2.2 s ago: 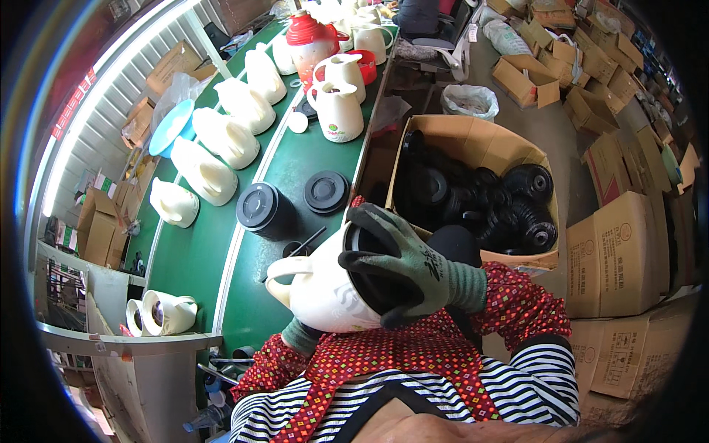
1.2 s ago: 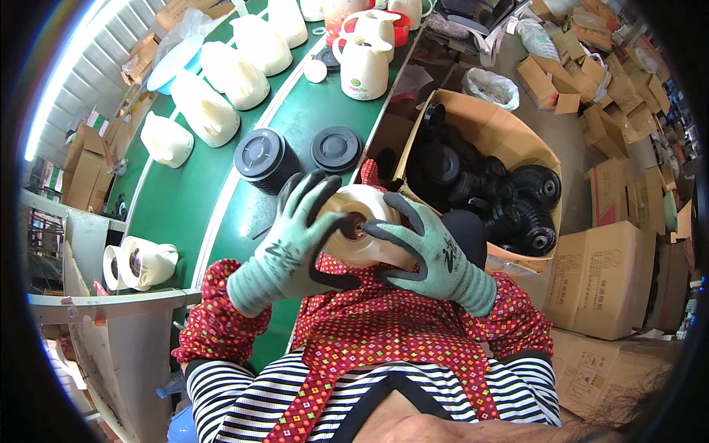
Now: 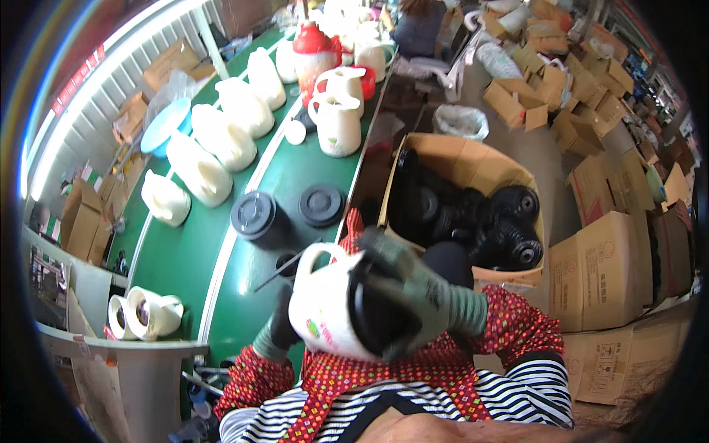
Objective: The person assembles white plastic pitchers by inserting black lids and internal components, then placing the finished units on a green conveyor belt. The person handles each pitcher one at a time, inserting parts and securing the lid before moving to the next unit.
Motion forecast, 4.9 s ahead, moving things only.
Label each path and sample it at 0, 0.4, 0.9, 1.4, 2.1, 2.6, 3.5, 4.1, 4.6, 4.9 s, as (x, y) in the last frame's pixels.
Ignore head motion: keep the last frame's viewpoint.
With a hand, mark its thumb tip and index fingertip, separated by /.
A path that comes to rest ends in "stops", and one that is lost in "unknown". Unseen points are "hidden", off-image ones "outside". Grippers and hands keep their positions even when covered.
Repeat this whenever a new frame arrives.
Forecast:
white plastic pitcher: (336, 307) (337, 303) (344, 281) (229, 285) (190, 217) (191, 206) stops
white plastic pitcher: (154, 313) (154, 313) (154, 313) (154, 313) (154, 313) (147, 309) (300, 271) (305, 302) (285, 287) (294, 285)
black round lid: (382, 308) (375, 305) (399, 268) hidden hidden hidden hidden hidden hidden hidden
black round lid: (321, 205) (321, 205) (321, 205) (321, 205) (321, 205) (321, 205) (321, 205) (321, 205) (320, 202) (317, 236)
left hand: (318, 308)/(322, 281) (292, 291)/(328, 273) (283, 271)/(305, 257) (217, 297)/(182, 272) (177, 216)/(187, 198) (173, 298)/(145, 297) (304, 321)/(297, 287) (297, 291)/(306, 263) (264, 288)/(276, 270) (289, 282)/(295, 266)
right hand: (389, 357)/(356, 273) (382, 355)/(342, 323) (398, 273)/(389, 232) (331, 281)/(328, 256) (333, 296)/(324, 278) (336, 295)/(326, 280) (323, 261)/(315, 249) (301, 249)/(289, 238) (315, 222)/(311, 188) (327, 266)/(315, 207)

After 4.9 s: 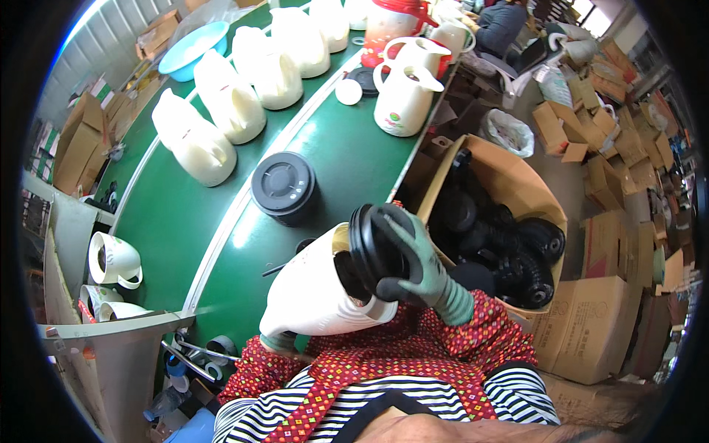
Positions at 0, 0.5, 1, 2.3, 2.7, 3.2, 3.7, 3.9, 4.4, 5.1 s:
white plastic pitcher: (319, 288) (389, 319) (431, 327) (431, 303) (434, 333) (446, 322) (438, 302) (454, 310) (451, 333) (433, 267)
black round lid: (374, 250) (440, 288) (474, 306) (476, 300) hidden hidden hidden hidden (452, 293) hidden
metal socket wrench with T-handle: (311, 255) (311, 255) (311, 255) (311, 255) (311, 255) (311, 255) (311, 255) (311, 255) (318, 251) (473, 253)
left hand: (315, 284)/(323, 260) (321, 276)/(334, 268) (352, 283)/(349, 263) (362, 270)/(359, 249) (392, 291)/(398, 240) (409, 347)/(436, 310) (414, 334)/(401, 296) (370, 338)/(364, 297) (297, 267)/(305, 244) (529, 287)/(535, 267)
right hand: (377, 290)/(379, 210) (437, 298)/(428, 248) (467, 292)/(439, 258) (473, 293)/(470, 256) (417, 349)/(442, 293) (436, 345)/(435, 313) (487, 288)/(468, 269) (492, 272)/(486, 264) (451, 312)/(445, 285) (438, 245)/(434, 249)

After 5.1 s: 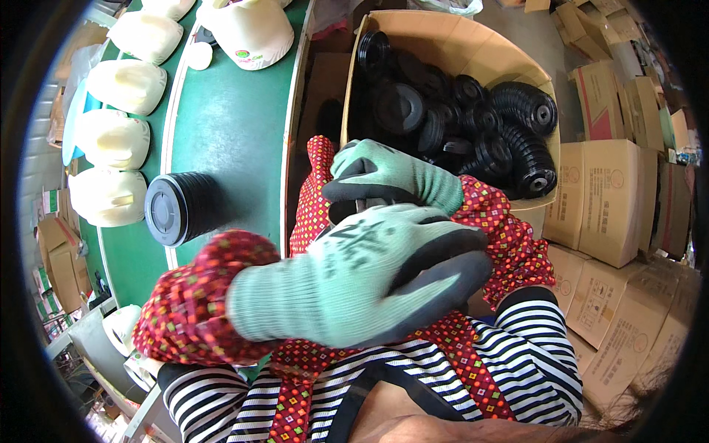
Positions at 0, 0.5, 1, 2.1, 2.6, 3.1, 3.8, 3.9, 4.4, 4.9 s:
white plastic pitcher: (332, 233) (415, 261) (359, 302) (250, 257) (108, 238) (104, 226) stops
white plastic pitcher: (122, 329) (122, 329) (122, 329) (122, 329) (122, 329) (119, 327) (161, 340) (190, 333) (246, 316) (207, 319)
black round lid: (165, 210) (165, 210) (165, 210) (165, 210) (165, 210) (165, 210) (165, 210) (165, 210) (165, 210) (179, 194)
metal socket wrench with T-handle: (366, 207) (357, 223) (351, 234) hidden (242, 196) stops
left hand: (444, 283)/(465, 228) (432, 287)/(409, 206) (325, 212)/(337, 178) (260, 344)/(233, 316) (112, 246)/(120, 248) (120, 297)/(114, 318) (207, 338)/(179, 329) (234, 345)/(203, 332) (254, 317)/(244, 275) (200, 312)/(203, 285)
right hand: (332, 197)/(340, 195) (342, 207)/(334, 202) (373, 265)/(380, 198) (298, 197)/(273, 200) (283, 264)/(267, 249) (284, 270)/(270, 256) (188, 290)/(190, 252) (204, 294)/(200, 266) (269, 293)/(258, 255) (192, 229)/(163, 191)

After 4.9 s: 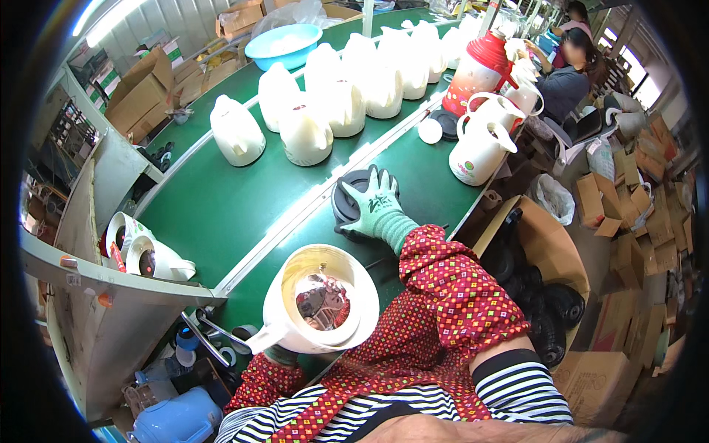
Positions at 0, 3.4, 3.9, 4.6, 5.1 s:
white plastic pitcher: (318, 301) (468, 361) (470, 358) (461, 342) (446, 348)
black round lid: (357, 197) (511, 355) (508, 346) (505, 331) (504, 351)
right hand: (342, 229)/(344, 182) (503, 371)/(527, 322) (491, 375)/(516, 315) (521, 311)/(500, 285) (498, 351)/(513, 313)

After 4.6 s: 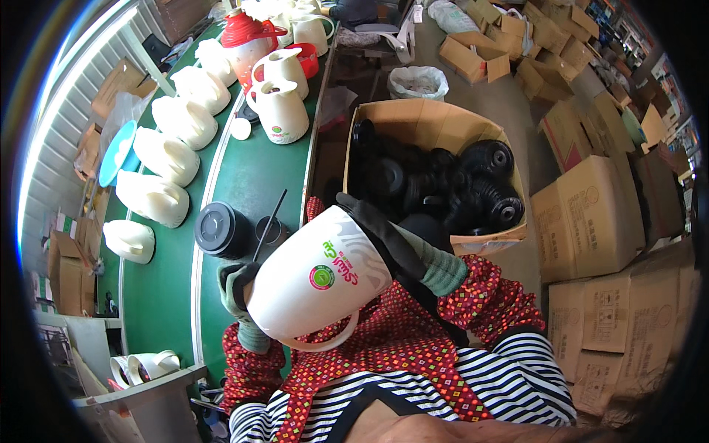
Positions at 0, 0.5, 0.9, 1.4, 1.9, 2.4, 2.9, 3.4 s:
white plastic pitcher: (319, 279) (320, 291) (287, 282) (313, 283) (316, 285) (307, 298) (309, 278) (317, 274)
black round lid: (373, 238) (375, 259) (318, 245) (365, 252) (377, 257) (362, 283) hidden hidden
left hand: (266, 282)/(256, 267) (266, 292)/(271, 272) (288, 278)/(295, 262) (282, 277)/(276, 264) (268, 272)/(282, 257) (294, 284)/(304, 272) (270, 258)/(258, 236) (312, 317)/(311, 268)
right hand: (363, 212)/(338, 203) (365, 264)/(358, 219) (420, 200)/(392, 146) (359, 259)/(341, 218) (373, 282)/(355, 217) (365, 337)/(326, 260) (367, 246)/(361, 213) (347, 321)/(327, 266)

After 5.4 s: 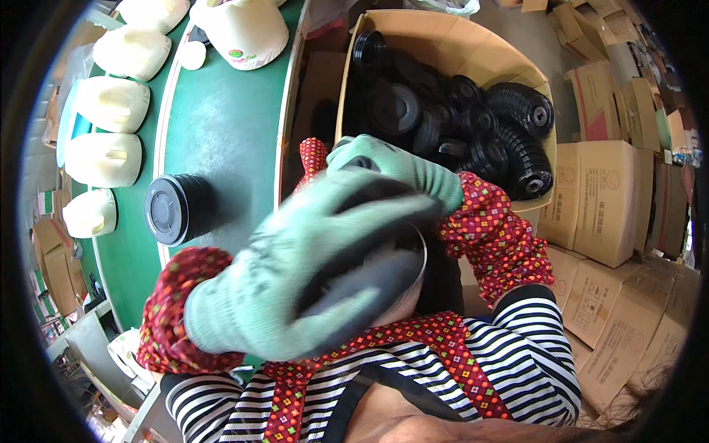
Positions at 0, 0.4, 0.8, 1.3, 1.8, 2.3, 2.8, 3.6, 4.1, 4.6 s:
white plastic pitcher: (408, 290) (331, 252) (338, 277) (348, 311) (347, 302) (223, 250) (108, 221) stops
white plastic pitcher: (144, 341) (144, 341) (144, 341) (144, 341) (144, 341) (144, 341) (144, 341) (133, 322) (191, 314) (259, 342)
black round lid: hidden (372, 238) (356, 256) (333, 283) (348, 253) hidden hidden hidden hidden hidden
metal socket wrench with T-handle: hidden (383, 232) (360, 235) (338, 238) (253, 187) (245, 194) (234, 203) stops
left hand: (388, 283)/(426, 205) (444, 306)/(475, 273) (427, 296)/(438, 211) (319, 193)/(334, 178) (244, 208)/(236, 212) (230, 340)/(208, 294) (108, 215)/(117, 221) (143, 310)/(136, 317) (234, 339)/(209, 332) (250, 295)/(262, 267)
right hand: (335, 200)/(335, 191) (328, 213)/(330, 225) (350, 221)/(337, 202) (359, 279)/(371, 214) (370, 289)/(375, 248) (295, 164)/(263, 176) (269, 206)/(258, 196) (243, 268)/(233, 249) (209, 280)/(215, 253) (253, 342)/(206, 307)

